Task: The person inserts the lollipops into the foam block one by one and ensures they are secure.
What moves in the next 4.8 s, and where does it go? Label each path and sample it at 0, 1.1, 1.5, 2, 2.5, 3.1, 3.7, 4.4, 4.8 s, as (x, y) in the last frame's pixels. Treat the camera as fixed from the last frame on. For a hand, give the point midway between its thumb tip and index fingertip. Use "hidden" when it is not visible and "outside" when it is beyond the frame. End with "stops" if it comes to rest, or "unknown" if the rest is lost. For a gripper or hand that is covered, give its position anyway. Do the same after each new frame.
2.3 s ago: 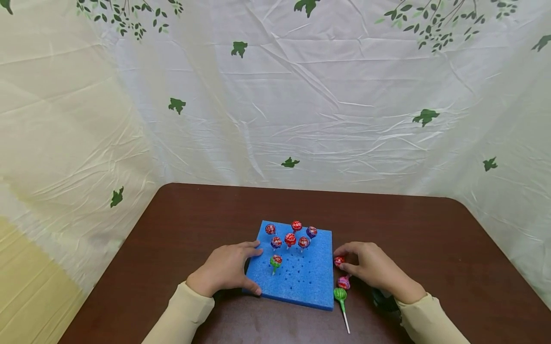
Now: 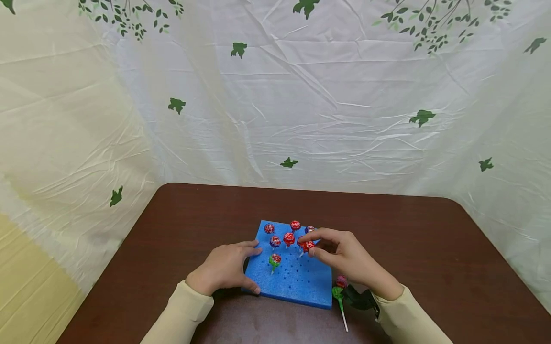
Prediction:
red lollipop: (308, 247) (293, 257) stops
right hand: (313, 246) (298, 255) (298, 255) (298, 254) (298, 254) (297, 256) (299, 255) (338, 254) (346, 267)

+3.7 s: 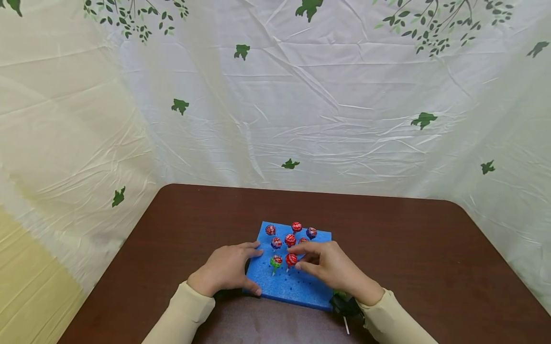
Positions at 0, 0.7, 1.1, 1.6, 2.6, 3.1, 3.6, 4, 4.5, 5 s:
pink and red lollipop: (343, 283) (343, 283) (343, 283) (343, 282) (342, 273) (343, 272) (344, 260) (333, 255) (323, 248) (321, 247)
right hand: (301, 258) (340, 256) (348, 270) (348, 273) (348, 269) (349, 270) (348, 259) (338, 255) (329, 247) (327, 247)

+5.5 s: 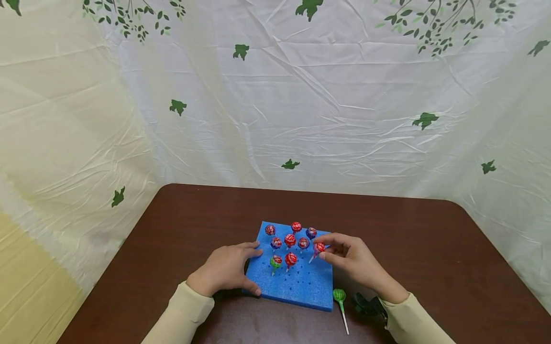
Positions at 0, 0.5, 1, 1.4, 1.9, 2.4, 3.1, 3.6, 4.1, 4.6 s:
green lollipop: (340, 296) (340, 296) (340, 296) (340, 296) (340, 296) (340, 296) (340, 296) (340, 296) (339, 296) (342, 285)
right hand: (325, 248) (324, 247) (324, 249) (322, 251) (321, 250) (326, 248) (341, 258) (342, 276) (341, 281) (345, 273)

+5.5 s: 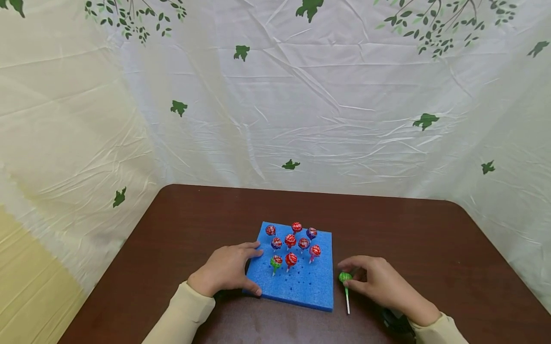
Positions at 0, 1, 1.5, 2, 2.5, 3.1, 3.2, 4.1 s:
green lollipop: (345, 279) (322, 258) (309, 261) (308, 263) (308, 264) (306, 266) (306, 266) (304, 271)
right hand: (348, 273) (327, 255) (315, 260) (314, 262) (313, 263) (312, 263) (312, 263) (310, 268)

